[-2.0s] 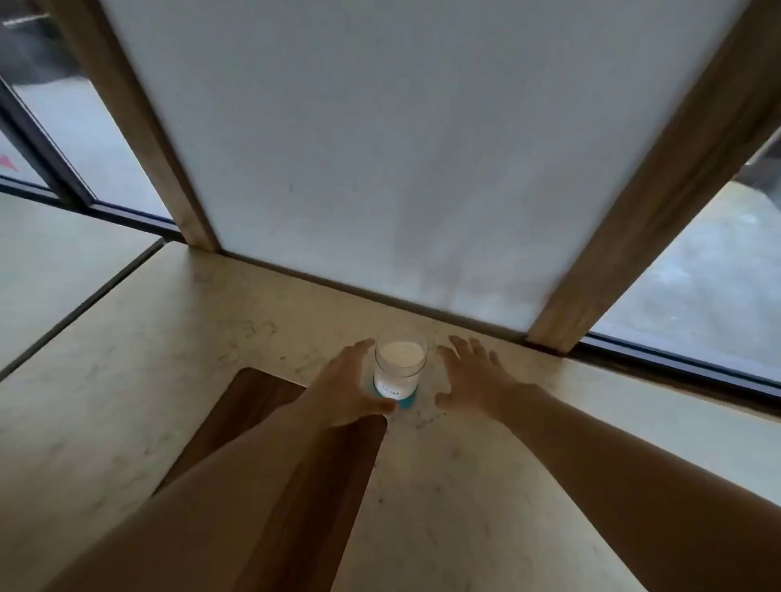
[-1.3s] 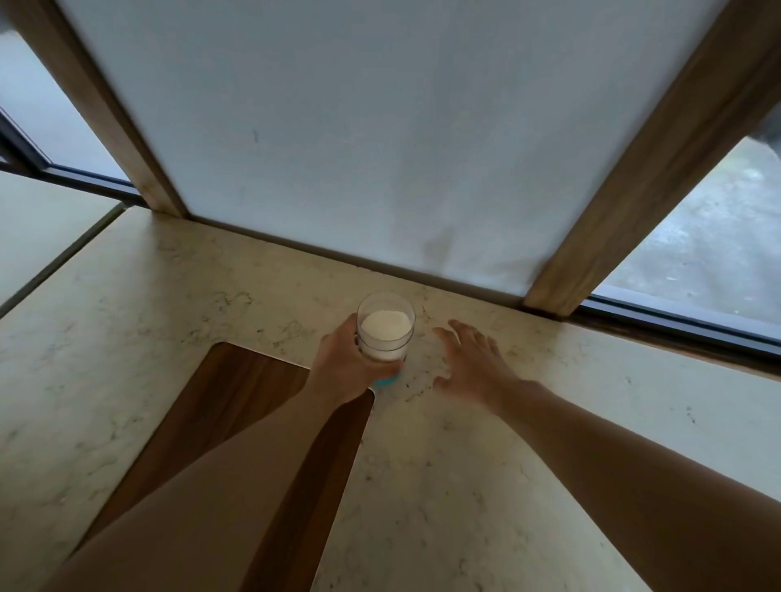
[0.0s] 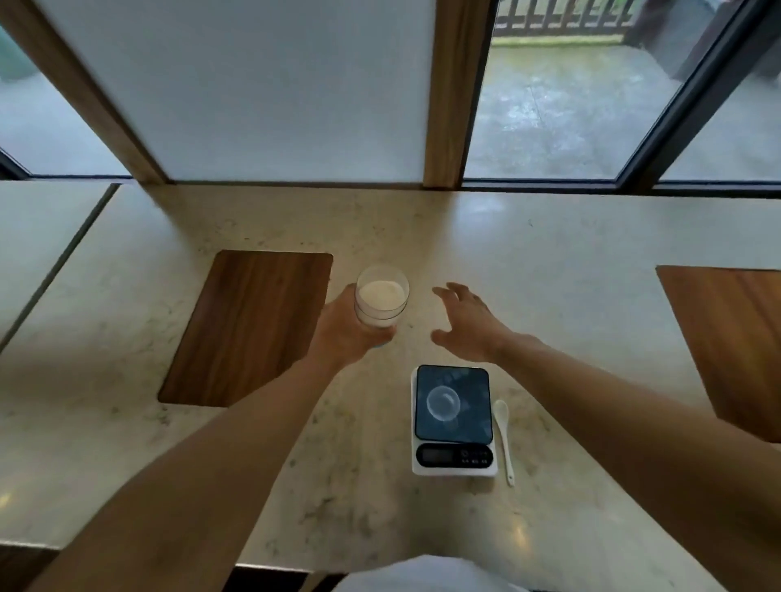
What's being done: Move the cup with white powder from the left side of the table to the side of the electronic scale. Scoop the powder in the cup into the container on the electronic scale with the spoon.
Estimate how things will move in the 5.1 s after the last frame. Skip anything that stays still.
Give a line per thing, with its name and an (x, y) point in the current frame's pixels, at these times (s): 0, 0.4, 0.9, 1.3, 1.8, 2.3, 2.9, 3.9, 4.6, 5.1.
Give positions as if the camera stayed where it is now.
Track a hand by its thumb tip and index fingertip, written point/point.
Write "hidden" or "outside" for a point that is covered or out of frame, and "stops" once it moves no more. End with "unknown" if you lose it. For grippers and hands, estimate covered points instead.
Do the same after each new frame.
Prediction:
clear cup of white powder with blue base: (381, 299) (395, 356) (400, 382) (403, 386) (396, 389) (401, 397) (401, 399) (399, 400) (375, 405) (374, 409)
white plastic spoon: (504, 437) (504, 437) (504, 437) (508, 437) (517, 425) (454, 393) (430, 396) (428, 403) (456, 400) (462, 406)
left hand: (398, 330)/(373, 292) (406, 389)/(385, 341) (413, 417)/(393, 362) (415, 423)/(399, 365) (405, 426)/(390, 369) (407, 432)/(399, 373) (402, 433)/(393, 375) (403, 432)/(391, 377) (382, 434)/(369, 391) (384, 440)/(369, 394)
right hand: (432, 336)/(437, 288) (500, 391)/(508, 398) (508, 454)/(530, 469) (510, 462)/(521, 469) (509, 451)/(528, 464) (483, 415)/(485, 421) (452, 410)/(457, 408) (455, 397)/(453, 419) (490, 401)/(489, 425) (487, 406)/(488, 427)

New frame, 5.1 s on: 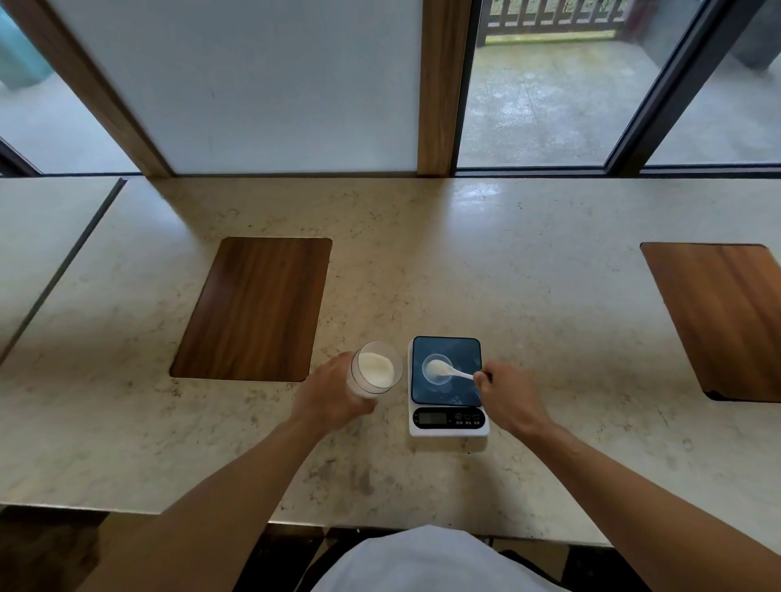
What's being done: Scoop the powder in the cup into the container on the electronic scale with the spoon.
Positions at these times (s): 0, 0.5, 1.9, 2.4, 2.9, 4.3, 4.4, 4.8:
clear cup of white powder with blue base: (372, 372) (377, 369) (391, 380) (393, 375) (388, 368) (375, 364) stops
white plastic spoon: (455, 372) (454, 367) (416, 381) (416, 379) (419, 366) (458, 368) stops
left hand: (382, 399)/(368, 360) (386, 395)/(374, 356) (397, 404)/(384, 356) (402, 401)/(386, 355) (394, 398)/(384, 356) (388, 394)/(368, 356) stops
right hand: (478, 370)/(480, 389) (478, 368)/(483, 384) (435, 374)/(439, 385) (437, 371)/(431, 392) (448, 361)/(444, 374) (478, 364)/(478, 382) (477, 362)/(477, 379) (476, 365)/(483, 381)

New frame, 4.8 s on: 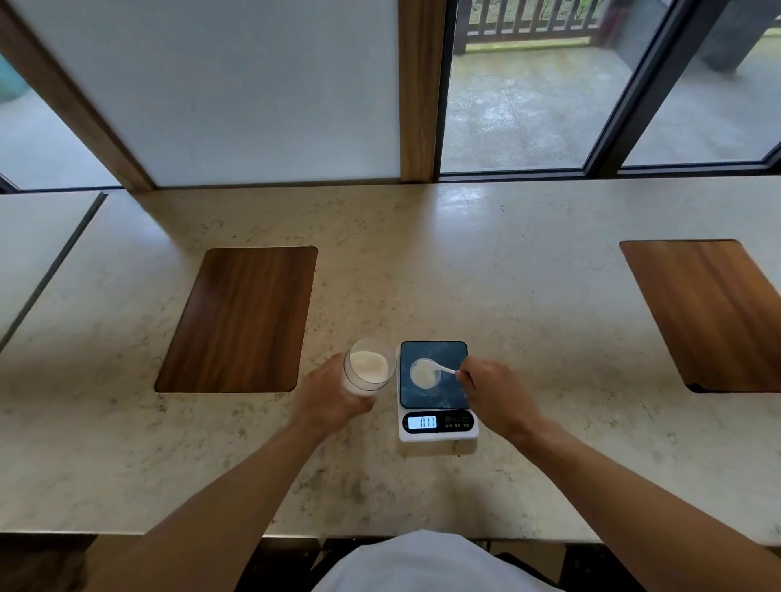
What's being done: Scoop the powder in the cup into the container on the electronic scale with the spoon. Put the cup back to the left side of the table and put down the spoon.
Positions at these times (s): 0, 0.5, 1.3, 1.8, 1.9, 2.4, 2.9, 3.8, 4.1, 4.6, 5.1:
clear cup of white powder with blue base: (366, 369) (371, 364) (360, 323) (342, 277) (338, 268) (318, 220) (308, 202) (302, 205) stops
white plastic spoon: (444, 369) (445, 365) (420, 317) (391, 274) (385, 264) (360, 228) (353, 221) (355, 229) (365, 236) (411, 275) (483, 368)
left hand: (378, 398)/(358, 359) (386, 395)/(363, 355) (379, 347)/(354, 318) (363, 294)/(337, 273) (359, 285)/(331, 262) (335, 232)/(307, 218) (326, 212)/(300, 201) (323, 221)/(290, 202) (324, 234)/(283, 219) (355, 288)/(323, 260) (400, 365)/(371, 325)
right hand: (463, 368)/(469, 383) (468, 371)/(474, 382) (440, 325)/(437, 335) (407, 280)/(404, 288) (401, 271)/(396, 278) (374, 234)/(368, 240) (365, 227)/(360, 232) (367, 238)/(362, 238) (377, 251)/(371, 250) (417, 291)/(415, 292) (485, 376)/(485, 376)

